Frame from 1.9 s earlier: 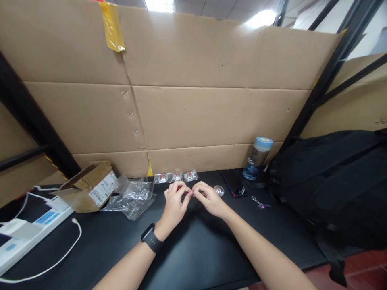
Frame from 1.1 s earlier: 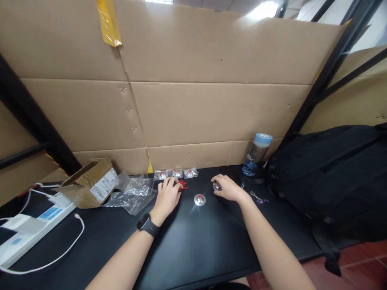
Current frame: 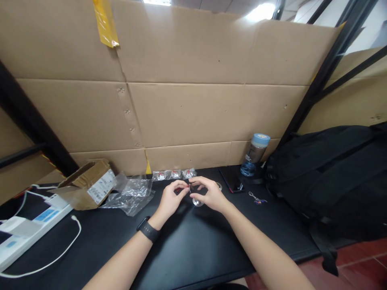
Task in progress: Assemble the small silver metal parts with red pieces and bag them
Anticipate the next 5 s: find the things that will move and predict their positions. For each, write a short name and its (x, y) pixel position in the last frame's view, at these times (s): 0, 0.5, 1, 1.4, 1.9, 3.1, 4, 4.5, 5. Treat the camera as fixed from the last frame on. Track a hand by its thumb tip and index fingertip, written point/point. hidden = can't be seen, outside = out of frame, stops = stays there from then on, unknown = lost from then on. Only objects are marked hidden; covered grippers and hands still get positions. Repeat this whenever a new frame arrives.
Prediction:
silver metal disc: (197, 202) (197, 202) (197, 202) (197, 202) (197, 202) (200, 203) (187, 185) (189, 189) (189, 190)
silver metal disc: (191, 188) (189, 188) (188, 188) (187, 189) (190, 189) (201, 192) (195, 183) (190, 189) (190, 190)
small red piece: (188, 188) (186, 188) (187, 188) (188, 188) (189, 189) (203, 189) (197, 181) hidden hidden
left hand: (188, 189)/(188, 187) (187, 188)/(189, 189) (185, 189)/(187, 188) (185, 189)/(188, 189) (186, 189)/(187, 187) (197, 205)/(205, 199) (185, 185)/(186, 185) (187, 187)/(187, 187) (182, 187)/(184, 183)
right hand: (191, 197)/(190, 181) (189, 198)/(189, 182) (188, 198)/(189, 182) (189, 194)/(190, 188) (193, 189)/(192, 192) (204, 191)/(200, 191) (198, 181)/(198, 182) (194, 188)/(191, 179) (190, 192)/(190, 183)

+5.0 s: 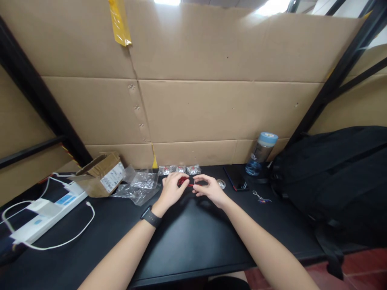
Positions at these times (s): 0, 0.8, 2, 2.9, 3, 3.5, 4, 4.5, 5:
silver metal disc: (193, 184) (205, 174) (212, 190) (207, 187) (206, 187) (205, 185) (203, 184) (201, 188) (201, 188)
silver metal disc: (195, 184) (206, 174) (213, 191) (208, 187) (207, 187) (206, 185) (202, 184) (201, 188) (205, 181)
small clear plastic bag: hidden (146, 193) (199, 187) (197, 186) (197, 185) (200, 185) stops
small red piece: (190, 185) (201, 177) hidden hidden hidden hidden hidden hidden hidden
small red piece: hidden (209, 175) (213, 188) hidden hidden hidden hidden hidden hidden
left hand: (187, 182)/(188, 178) (182, 184)/(182, 174) (204, 211)/(211, 202) (203, 211)/(211, 202) (202, 211)/(210, 203) (198, 198)/(203, 196) (195, 188)/(195, 190) (193, 189)/(197, 188) (195, 192)/(195, 191)
right hand: (194, 187)/(194, 178) (205, 178)/(204, 171) (212, 202)/(212, 194) (205, 193)/(207, 187) (203, 192)/(206, 185) (201, 191)/(202, 185) (207, 188)/(207, 188) (208, 189)/(203, 186) (205, 188)/(203, 189)

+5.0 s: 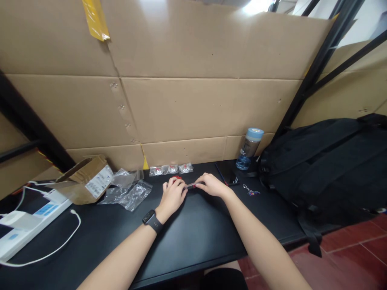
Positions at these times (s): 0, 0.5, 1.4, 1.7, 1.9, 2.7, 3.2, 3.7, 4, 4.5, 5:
silver metal disc: (192, 185) (200, 172) (199, 166) stops
silver metal disc: hidden (212, 181) (213, 178) (212, 179) (209, 176) (185, 179) stops
small clear plastic bag: (191, 185) (200, 172) (199, 166) stops
left hand: (187, 190)/(188, 189) (180, 183)/(180, 187) (176, 182)/(177, 183) (177, 179)/(180, 181) (183, 182)/(182, 184) (182, 180)/(185, 184) (182, 181)/(185, 183) (185, 181)/(185, 180) (185, 182)/(185, 182) stops
right hand: (197, 185)/(195, 186) (204, 172)/(202, 168) (211, 184)/(207, 177) (213, 184)/(210, 177) (209, 181)/(206, 173) (186, 188)/(187, 175) (185, 188)/(186, 176) (186, 188)/(187, 176) (186, 189)/(187, 176) (184, 191)/(186, 178) (189, 182)/(188, 185)

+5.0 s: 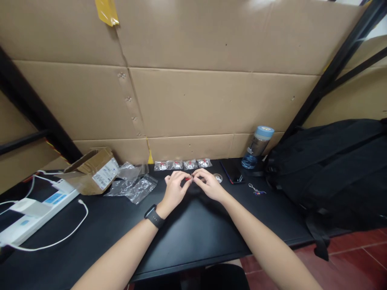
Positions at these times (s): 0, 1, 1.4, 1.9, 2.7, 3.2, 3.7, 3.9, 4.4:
silver metal disc: (192, 178) (198, 189) stops
silver metal disc: (218, 178) (216, 178) (218, 177) (217, 175) (196, 178) (194, 177) (192, 178) (192, 177) (195, 186)
small clear plastic bag: (141, 188) (147, 190) (146, 194) (152, 191) stops
small red piece: (191, 178) (198, 187) (198, 187) (198, 187) hidden hidden hidden hidden hidden
left hand: (190, 180)/(191, 180) (152, 179)/(156, 177) (172, 181)/(175, 179) (182, 183)/(183, 180) (189, 180)/(188, 180) (190, 180)/(191, 181) (188, 180)/(190, 180) (187, 179)/(190, 178) (183, 175)/(186, 174)
right hand: (195, 178)/(194, 182) (215, 183)/(209, 175) (218, 182)/(213, 176) (217, 182)/(213, 175) (196, 186)/(194, 172) (193, 187)/(193, 172) (191, 189)/(193, 175) (195, 181)/(195, 181) (197, 184)/(198, 187)

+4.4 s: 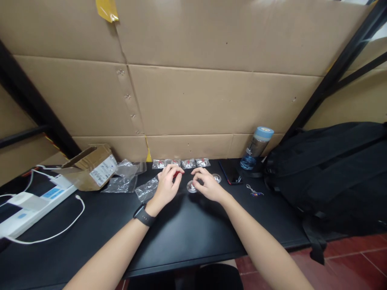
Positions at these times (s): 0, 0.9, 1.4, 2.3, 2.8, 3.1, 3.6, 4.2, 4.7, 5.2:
silver metal disc: (197, 189) (200, 190) (200, 189) (190, 181) (191, 180) (191, 182) (195, 179) (203, 182) (208, 189) (203, 193)
silver metal disc: (191, 186) (190, 190) (190, 184) (187, 181) (189, 181) (189, 182) (193, 180) (203, 184) (207, 190) (202, 193)
small clear plastic bag: (147, 189) (147, 189) (147, 189) (147, 189) (147, 189) (147, 189) (152, 192) (194, 195) (192, 188) (191, 188)
small red piece: hidden (203, 188) hidden hidden hidden hidden (197, 177) (205, 180) (206, 188) (200, 189)
small red piece: hidden hidden hidden (184, 180) (185, 182) (186, 185) (190, 186) hidden hidden hidden
left hand: (180, 174)/(183, 173) (190, 188)/(193, 191) (187, 181)/(187, 184) (185, 179)/(186, 180) (187, 180)/(186, 182) (188, 180)/(186, 182) (165, 184)/(163, 173) (190, 212)/(199, 202) (198, 211)/(205, 199) (197, 212)/(205, 199)
right hand: (193, 183)/(195, 186) (208, 189)/(203, 187) (204, 187)/(202, 189) (191, 180)/(189, 174) (189, 184)/(188, 175) (192, 180)/(190, 175) (192, 187)/(192, 174) (203, 192)/(201, 180) (207, 201)/(206, 191) (207, 197)/(200, 193)

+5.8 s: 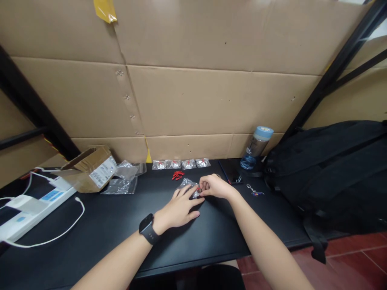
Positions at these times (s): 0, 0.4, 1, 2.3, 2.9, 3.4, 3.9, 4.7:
silver metal disc: (197, 192) (196, 190) (193, 188) (190, 184) (191, 180) (164, 163) stops
silver metal disc: (197, 193) (195, 191) (193, 188) (189, 184) (190, 180) hidden hidden hidden
silver metal disc: (217, 178) (217, 178) (217, 178) (217, 178) (217, 178) (210, 172) (217, 177) (207, 175)
small clear plastic bag: (190, 187) (190, 190) (193, 190) (190, 184) (191, 180) (164, 163) stops
small red piece: hidden hidden hidden hidden hidden hidden (182, 175) (192, 185)
left hand: (198, 213)/(205, 200) (195, 213)/(205, 203) (188, 193)/(188, 192) (182, 184)/(185, 183) (187, 183)/(188, 183) (163, 162)/(162, 161) (182, 179)/(181, 180) (189, 185)/(190, 187)
right hand: (201, 196)/(202, 191) (195, 187)/(195, 183) (198, 193)/(195, 186) (197, 187)/(190, 185) (193, 180)/(191, 178) (205, 172)/(203, 164) (216, 182)/(212, 174) (205, 182)/(203, 171)

